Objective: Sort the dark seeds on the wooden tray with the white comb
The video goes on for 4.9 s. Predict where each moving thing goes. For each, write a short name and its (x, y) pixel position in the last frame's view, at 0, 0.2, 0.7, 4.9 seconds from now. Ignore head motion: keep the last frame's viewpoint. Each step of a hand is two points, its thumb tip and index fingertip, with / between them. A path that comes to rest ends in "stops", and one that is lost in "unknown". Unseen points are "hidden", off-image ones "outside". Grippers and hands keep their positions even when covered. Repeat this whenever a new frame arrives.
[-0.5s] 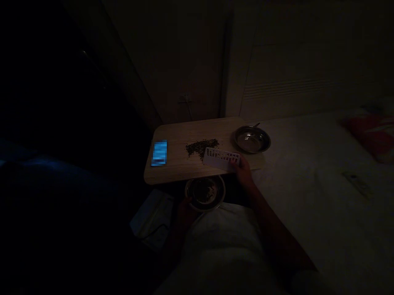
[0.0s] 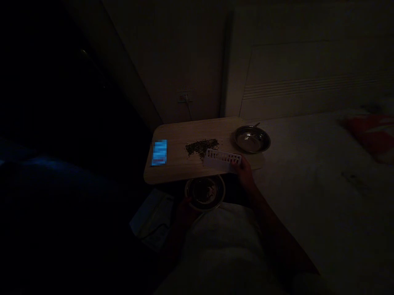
white comb: (223, 160) (224, 161) (231, 158) (218, 148)
right hand: (232, 163)/(232, 157) (233, 163)/(232, 157) (241, 160)/(242, 156) (225, 153)/(223, 145)

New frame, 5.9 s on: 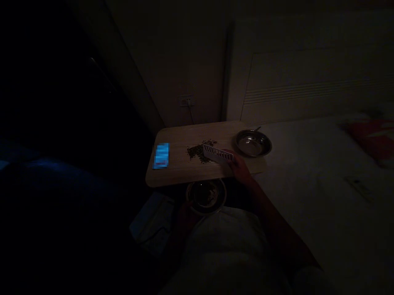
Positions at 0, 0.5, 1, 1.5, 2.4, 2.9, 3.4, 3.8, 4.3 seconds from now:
white comb: (218, 156) (218, 159) (219, 160) (222, 160) (221, 164) (213, 170) (229, 161) (225, 164) (225, 164)
right hand: (227, 160)/(222, 151) (227, 162)/(222, 154) (229, 164)/(224, 156) (232, 164)/(226, 156) (232, 167)/(226, 160) (224, 173)/(217, 166) (238, 167)/(236, 159) (234, 168)/(231, 161) (234, 169)/(230, 161)

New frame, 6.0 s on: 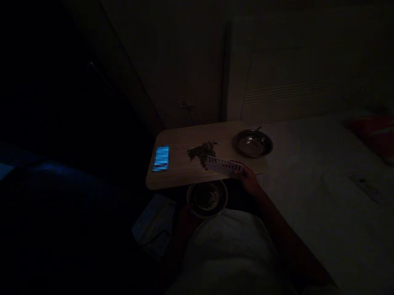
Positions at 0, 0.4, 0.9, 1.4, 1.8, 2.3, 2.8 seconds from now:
white comb: (224, 166) (226, 169) (227, 175) (226, 169) (224, 174) (230, 167) (226, 168)
right hand: (234, 171)/(230, 163) (236, 174)/(233, 165) (239, 178)/(236, 170) (236, 174)/(233, 166) (235, 177)/(232, 168) (240, 171)/(238, 164) (236, 173)/(234, 165)

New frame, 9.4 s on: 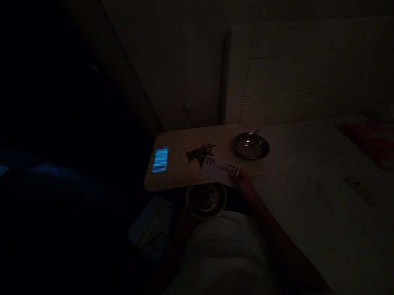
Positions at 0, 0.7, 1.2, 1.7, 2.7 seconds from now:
white comb: (220, 170) (227, 162) (231, 165) (227, 164) (226, 169)
right hand: (230, 175)/(229, 169) (236, 168)/(236, 164) (237, 169)/(238, 165) (234, 169)/(234, 166) (234, 172)/(234, 168)

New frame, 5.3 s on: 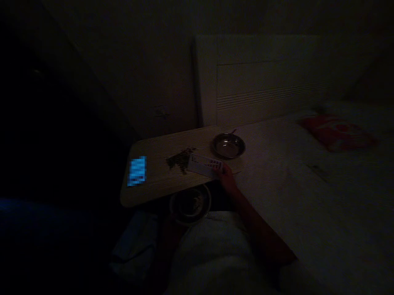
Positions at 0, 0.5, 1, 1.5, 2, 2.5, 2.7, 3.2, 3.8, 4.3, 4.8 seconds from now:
white comb: (206, 166) (200, 168) (201, 169) (201, 170) (201, 170) (201, 169) (201, 172) (201, 171) (201, 174) (199, 179) (204, 171)
right hand: (212, 168)/(211, 165) (208, 170)/(207, 166) (209, 171)/(207, 167) (209, 171)/(207, 167) (209, 171)/(208, 167) (209, 171)/(208, 168) (209, 173)/(207, 168) (209, 173)/(208, 169) (210, 175)/(208, 170) (209, 177)/(208, 173) (213, 171)/(213, 167)

